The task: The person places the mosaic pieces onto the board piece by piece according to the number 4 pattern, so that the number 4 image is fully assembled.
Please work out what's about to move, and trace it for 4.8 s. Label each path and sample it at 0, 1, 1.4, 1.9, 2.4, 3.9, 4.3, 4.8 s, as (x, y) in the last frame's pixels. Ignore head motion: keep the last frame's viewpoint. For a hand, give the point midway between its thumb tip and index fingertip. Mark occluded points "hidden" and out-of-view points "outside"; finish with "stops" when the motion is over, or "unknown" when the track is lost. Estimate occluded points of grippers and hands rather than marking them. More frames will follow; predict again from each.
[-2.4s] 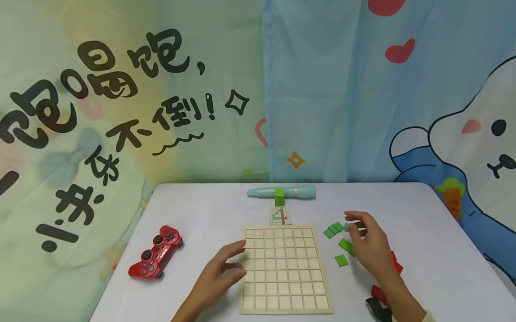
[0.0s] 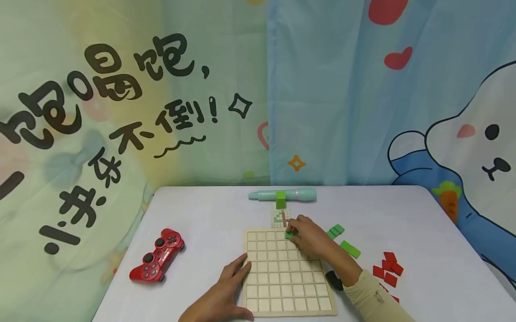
green square tile: (331, 234) (330, 235) (326, 232) (286, 245) stops
lime green square tile: (343, 262) (343, 262) (343, 262) hidden hidden (345, 263) (339, 257) (295, 253)
right hand: (295, 235) (331, 233) (326, 232) (290, 244) (287, 245) (347, 262) (341, 257) (300, 253)

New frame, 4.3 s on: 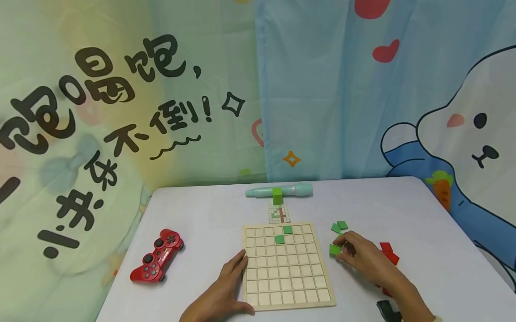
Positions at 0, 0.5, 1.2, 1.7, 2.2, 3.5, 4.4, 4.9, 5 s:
lime green square tile: (335, 250) (292, 248) (272, 249) stops
right hand: (337, 249) (296, 247) (278, 248) (277, 251) (278, 253) (280, 249) (348, 230) (357, 241) (356, 242)

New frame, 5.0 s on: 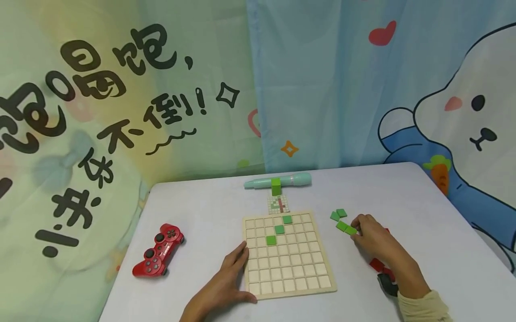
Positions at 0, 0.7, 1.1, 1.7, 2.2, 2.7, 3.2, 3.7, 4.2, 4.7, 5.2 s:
lime green square tile: (352, 231) (321, 230) (283, 242) (265, 253) stops
green square tile: (341, 213) (341, 213) (341, 213) (341, 213) (341, 213) (341, 213) (341, 213) (341, 213) (341, 212) (326, 211) (272, 258)
right hand: (355, 229) (324, 230) (289, 241) (272, 252) (270, 253) (270, 253) (290, 233) (347, 205) (344, 210) (328, 212) (277, 257)

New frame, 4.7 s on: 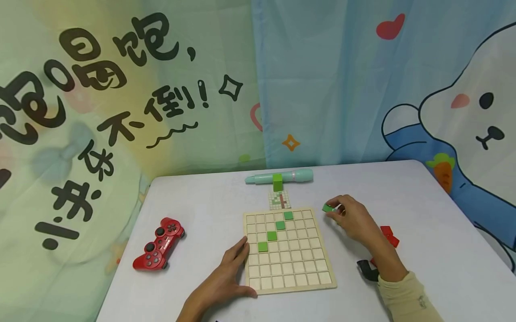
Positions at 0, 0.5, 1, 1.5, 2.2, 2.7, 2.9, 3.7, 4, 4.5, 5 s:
green square tile: (328, 208) (273, 254) (265, 259) stops
lime green square tile: (343, 222) (343, 222) (343, 222) (343, 222) (343, 223) (343, 224) (342, 224) (281, 258) (276, 260) stops
right hand: (330, 209) (278, 253) (271, 259) (270, 259) (332, 219) (345, 224) (343, 224) (287, 254) (282, 258) (281, 259) (291, 240)

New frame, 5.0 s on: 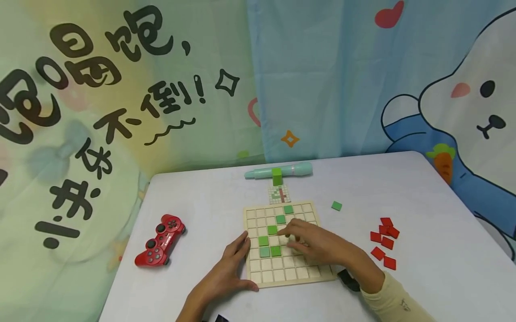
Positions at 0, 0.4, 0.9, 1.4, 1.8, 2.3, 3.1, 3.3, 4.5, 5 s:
green square tile: (336, 206) (336, 206) (337, 205) (317, 215) (294, 247) (286, 250) stops
red square tile: (393, 232) (393, 232) (393, 232) (393, 232) (393, 232) (393, 232) (393, 232) (394, 232) (394, 232) (344, 218)
right hand: (291, 234) (341, 194) (341, 203) (321, 214) (297, 245) (291, 251) (320, 230) (363, 216) (398, 233) (349, 220)

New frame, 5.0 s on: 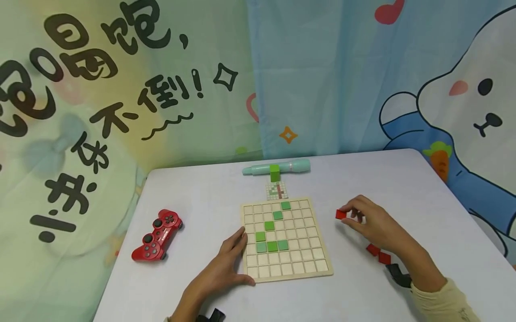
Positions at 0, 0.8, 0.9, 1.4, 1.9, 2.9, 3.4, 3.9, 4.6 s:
red square tile: (341, 215) (288, 214) stops
red square tile: (385, 258) (385, 258) (385, 258) (385, 258) (385, 258) (385, 258) (385, 258) (385, 258) (329, 229)
right hand: (345, 216) (293, 215) (293, 215) (300, 212) (382, 205) (384, 227) (383, 233) (385, 257) (332, 232)

